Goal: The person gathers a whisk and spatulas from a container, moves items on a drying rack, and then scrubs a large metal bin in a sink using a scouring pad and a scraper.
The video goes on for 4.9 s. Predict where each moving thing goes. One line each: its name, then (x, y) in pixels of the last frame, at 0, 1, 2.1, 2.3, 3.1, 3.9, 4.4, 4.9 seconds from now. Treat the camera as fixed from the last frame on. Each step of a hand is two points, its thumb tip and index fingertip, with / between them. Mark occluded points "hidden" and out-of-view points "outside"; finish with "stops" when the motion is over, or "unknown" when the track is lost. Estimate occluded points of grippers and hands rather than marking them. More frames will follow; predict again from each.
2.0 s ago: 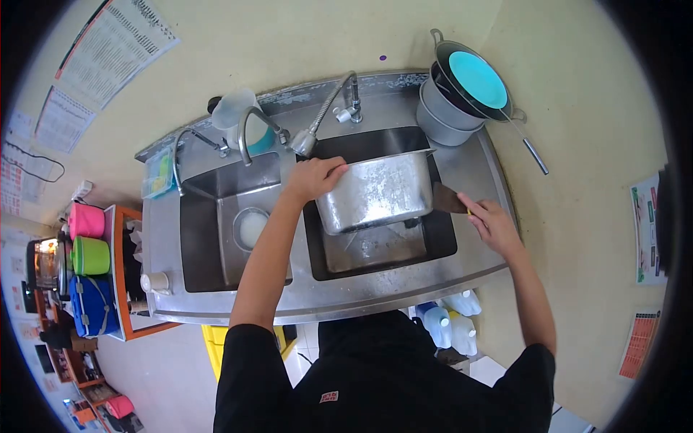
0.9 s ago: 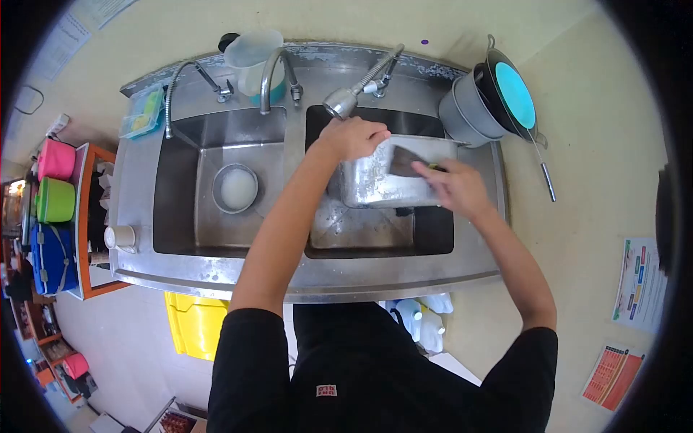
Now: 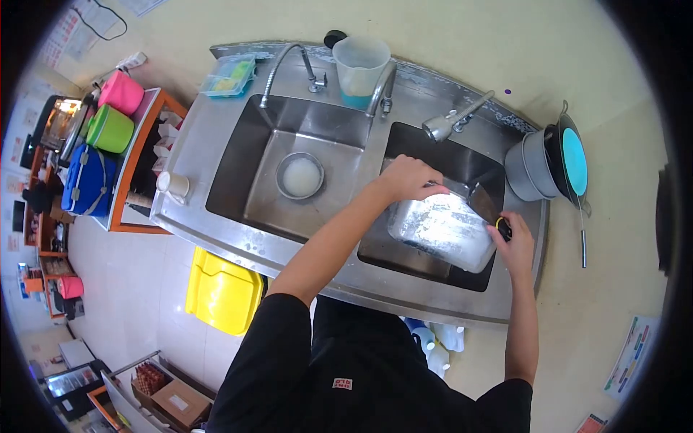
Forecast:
large rectangular metal bin: (444, 225) (521, 242) (216, 159) (241, 148) (331, 163) (325, 157) (315, 153) (304, 156)
scraper with black and yellow handle: (491, 212) (601, 295) (578, 259) (552, 255) (476, 166) (448, 115) (375, 217) (458, 208)
white tap handle: (458, 120) (458, 120) (458, 120) (458, 120) (458, 120) (449, 107) (452, 113) (452, 113)
left hand: (443, 194)/(432, 188) (470, 220)/(427, 225) (111, 205)/(121, 221) (163, 177)/(161, 194) (308, 162)/(297, 165) (334, 180)/(335, 169) (347, 188)/(350, 161) (336, 189)/(342, 157)
right hand: (491, 229)/(503, 217) (595, 311)/(588, 293) (577, 275)/(564, 269) (550, 270)/(539, 267) (469, 167)/(462, 172) (444, 109)/(455, 101) (376, 241)/(383, 210) (428, 201)/(454, 189)

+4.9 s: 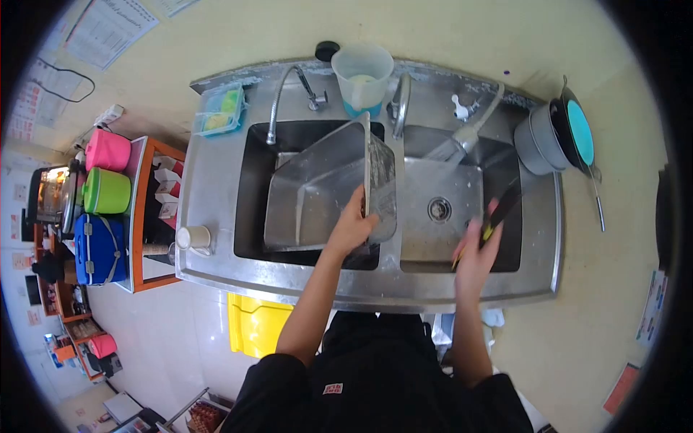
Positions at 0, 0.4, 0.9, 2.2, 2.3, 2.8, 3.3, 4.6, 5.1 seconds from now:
large rectangular metal bin: (332, 188) (334, 186) (336, 186) (336, 193) (335, 193) (331, 206) (321, 204) stops
scraper with black and yellow handle: (496, 216) (457, 149) (398, 222) (438, 219) (433, 228) (434, 235) (434, 235) hidden hidden
round metal drain strainer: (439, 209) (439, 209) (439, 209) (439, 209) (439, 209) (439, 209) (438, 209) (337, 297) (264, 317)
flexible spray faucet: (467, 137) (454, 146) (458, 147) (458, 147) (458, 147) (458, 147) (458, 147) hidden hidden
left hand: (375, 217)/(373, 182) (381, 214)/(379, 180) (387, 207)/(380, 169) (376, 221)/(364, 186) (377, 222)/(363, 191) (372, 231)/(360, 212) (293, 236)/(293, 225) (240, 369)/(240, 366) (285, 409)/(285, 406)
right hand: (474, 221)/(493, 202) (434, 144)/(449, 148) (406, 245)/(401, 221) (441, 232)/(449, 217) (436, 238)/(441, 227) (465, 226)/(471, 221) (428, 219)/(432, 217) (339, 326)/(333, 323) (262, 313)/(263, 314)

